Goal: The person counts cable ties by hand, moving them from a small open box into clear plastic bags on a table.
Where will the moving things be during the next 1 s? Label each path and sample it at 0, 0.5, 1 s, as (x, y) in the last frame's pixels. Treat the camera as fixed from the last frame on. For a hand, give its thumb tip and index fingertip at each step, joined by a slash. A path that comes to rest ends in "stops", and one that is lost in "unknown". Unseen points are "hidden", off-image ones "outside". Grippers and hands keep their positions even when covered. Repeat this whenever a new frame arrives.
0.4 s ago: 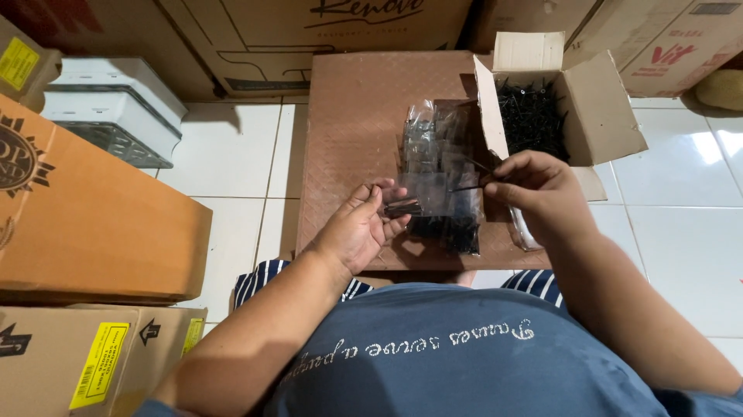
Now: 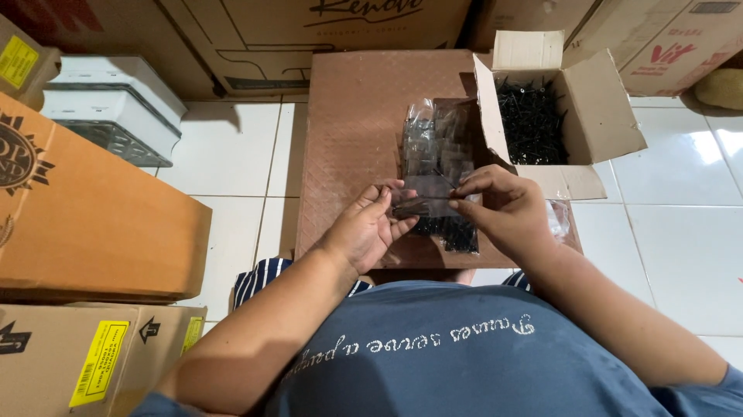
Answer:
left hand: (386, 188)/(398, 184) (390, 189)/(398, 181) (416, 208)/(404, 192)
right hand: (446, 206)/(459, 192) (439, 206)/(448, 189) (423, 215)/(431, 197)

